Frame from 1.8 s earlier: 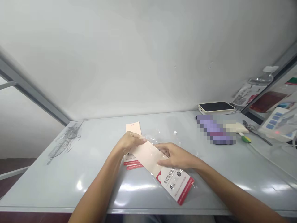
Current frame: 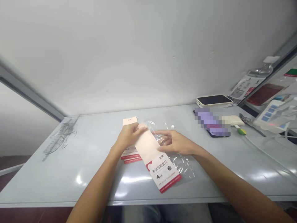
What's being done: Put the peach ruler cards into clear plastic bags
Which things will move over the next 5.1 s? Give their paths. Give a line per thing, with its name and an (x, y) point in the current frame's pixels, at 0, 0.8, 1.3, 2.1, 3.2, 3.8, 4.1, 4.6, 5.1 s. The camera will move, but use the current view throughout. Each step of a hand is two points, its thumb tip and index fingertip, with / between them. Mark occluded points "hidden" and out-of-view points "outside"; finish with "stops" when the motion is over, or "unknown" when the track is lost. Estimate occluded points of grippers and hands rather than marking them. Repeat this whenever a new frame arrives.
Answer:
peach ruler card: (155, 157) (153, 161) (151, 158) (147, 140) (152, 139) (161, 137) (161, 138) (160, 137) (163, 137)
clear plastic snap bag: (170, 151) (170, 153) (167, 151) (165, 140) (165, 138) (166, 137) (164, 138) (161, 136) (164, 135)
left hand: (146, 129)/(134, 134) (147, 129)/(148, 130) (143, 125)/(142, 126) (142, 123)/(145, 130) (148, 127)/(147, 135) (153, 129)/(150, 140) (153, 131)/(146, 139) (153, 135)/(151, 141) (158, 134)/(151, 139)
right hand: (160, 150)/(152, 134) (160, 153)/(151, 137) (157, 149)/(151, 137) (157, 137)/(155, 132) (161, 139)/(160, 138) (162, 131)/(159, 130) (161, 133)/(157, 130) (156, 136)/(155, 130) (160, 131)/(159, 133)

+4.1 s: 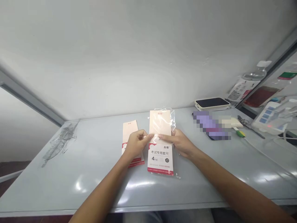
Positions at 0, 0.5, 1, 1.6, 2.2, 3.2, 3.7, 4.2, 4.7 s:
peach ruler card: (160, 142) (159, 141) (162, 141) (160, 143) (155, 149) stops
peach ruler card: (131, 142) (131, 142) (131, 142) (131, 142) (131, 142) (131, 141) (141, 131) (156, 131) (153, 132)
clear plastic snap bag: (163, 142) (160, 140) (163, 139) (161, 142) (156, 149) stops
clear plastic snap bag: (174, 132) (174, 132) (174, 132) (174, 132) (174, 132) (180, 138) (174, 134) (161, 129) (170, 138)
left hand: (153, 135)/(146, 143) (153, 138)/(151, 145) (158, 138)/(151, 143) (158, 138)/(159, 143) (148, 138)/(142, 145) (137, 140)/(127, 132) (147, 132)/(143, 129) (160, 144)/(156, 142) (155, 138)/(150, 134)
right hand: (161, 137)/(157, 134) (156, 140)/(155, 134) (160, 135)/(159, 136) (159, 135)/(158, 139) (164, 136)/(167, 137) (174, 137)/(184, 127) (172, 124)/(175, 129) (164, 134)/(160, 131) (165, 132)/(163, 134)

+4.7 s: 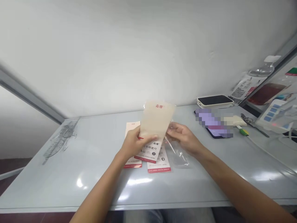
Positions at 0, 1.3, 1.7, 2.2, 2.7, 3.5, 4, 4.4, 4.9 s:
peach ruler card: (155, 131) (150, 131) (154, 117) (142, 112) (139, 111) (157, 123) (161, 128) (152, 124) (157, 130)
clear plastic snap bag: (173, 138) (165, 135) (173, 127) (169, 131) (168, 129) (180, 126) (178, 129) stops
left hand: (156, 137)/(151, 132) (150, 130)/(149, 131) (151, 131)/(152, 131) (144, 126)/(145, 126) (145, 126)/(145, 125) (157, 135)/(157, 139) (158, 139)/(158, 142) (153, 135)/(153, 137) (158, 139)/(157, 135)
right hand: (166, 130)/(164, 132) (159, 135)/(159, 138) (164, 130)/(163, 129) (163, 133)/(162, 130) (163, 132)/(159, 127) (171, 124)/(168, 119) (169, 124)/(166, 118) (170, 124)/(167, 115) (167, 127)/(166, 120)

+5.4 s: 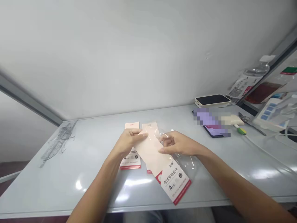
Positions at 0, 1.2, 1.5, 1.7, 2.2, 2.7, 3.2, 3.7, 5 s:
peach ruler card: (160, 165) (151, 139) (149, 138) (154, 135) (157, 135) (159, 134) (162, 131) (164, 132) (162, 137)
clear plastic snap bag: (177, 151) (167, 137) (159, 135) (162, 133) (162, 134) (162, 132) (164, 130) (164, 131) (162, 136)
left hand: (147, 134)/(148, 140) (149, 131)/(151, 135) (147, 130)/(147, 135) (145, 128)/(147, 137) (150, 135)/(145, 144) (148, 130)/(146, 137) (157, 139)/(150, 143) (155, 136)/(155, 142) (157, 136)/(157, 143)
right hand: (161, 152)/(163, 149) (159, 136)/(155, 130) (154, 142)/(150, 136) (158, 137)/(152, 133) (159, 136)/(155, 136) (159, 137)/(154, 133) (160, 134)/(159, 129) (162, 134)/(158, 132) (160, 132)/(159, 138)

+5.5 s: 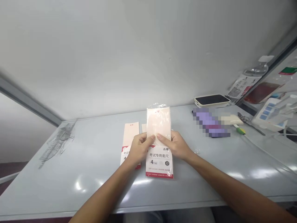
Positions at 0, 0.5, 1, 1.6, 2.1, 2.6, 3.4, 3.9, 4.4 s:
peach ruler card: (130, 144) (130, 144) (132, 143) (130, 138) (157, 131) (156, 128) (145, 117) (139, 114) (138, 108)
clear plastic snap bag: (160, 141) (158, 148) stops
clear plastic snap bag: hidden (178, 140) (178, 140) (182, 143) (171, 151) (168, 151) (164, 135) (165, 139) (165, 143)
left hand: (156, 136)/(155, 144) (147, 136)/(141, 145) (139, 141)/(133, 134) (134, 139)/(126, 129) (156, 139)/(155, 128) (155, 143)/(153, 127) (144, 128)/(129, 113) (140, 125)/(124, 112) (150, 132)/(151, 128)
right hand: (159, 135)/(158, 141) (165, 133)/(165, 129) (168, 134)/(168, 128) (172, 129)/(177, 132) (163, 138)/(163, 137) (160, 138)/(159, 129) (166, 127)/(161, 130) (160, 138)/(161, 134) (161, 136)/(163, 134)

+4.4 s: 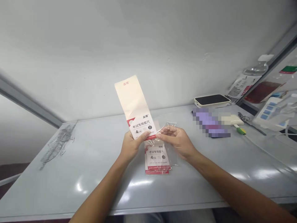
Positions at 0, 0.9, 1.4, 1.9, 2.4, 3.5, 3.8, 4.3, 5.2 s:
peach ruler card: (135, 110) (127, 106) (127, 109) (133, 112) (150, 124) (147, 139) (148, 140) (157, 156) (158, 160)
clear plastic snap bag: (163, 144) (164, 136) (166, 129) (170, 127) (170, 126) (163, 130) (164, 132) (166, 137) (162, 141)
left hand: (148, 133)/(150, 129) (143, 130)/(142, 125) (143, 131)/(143, 126) (148, 132)/(148, 129) (159, 145)/(162, 142) (147, 133)/(150, 131) (149, 134)/(143, 122) (138, 129)/(144, 135) (143, 136)/(140, 128)
right hand: (159, 137)/(161, 135) (158, 136)/(156, 138) (161, 131)/(156, 130) (166, 126)/(159, 125) (165, 126)/(159, 123) (160, 136)/(155, 131) (159, 137)/(154, 126) (166, 148)/(155, 137) (164, 153)/(152, 143)

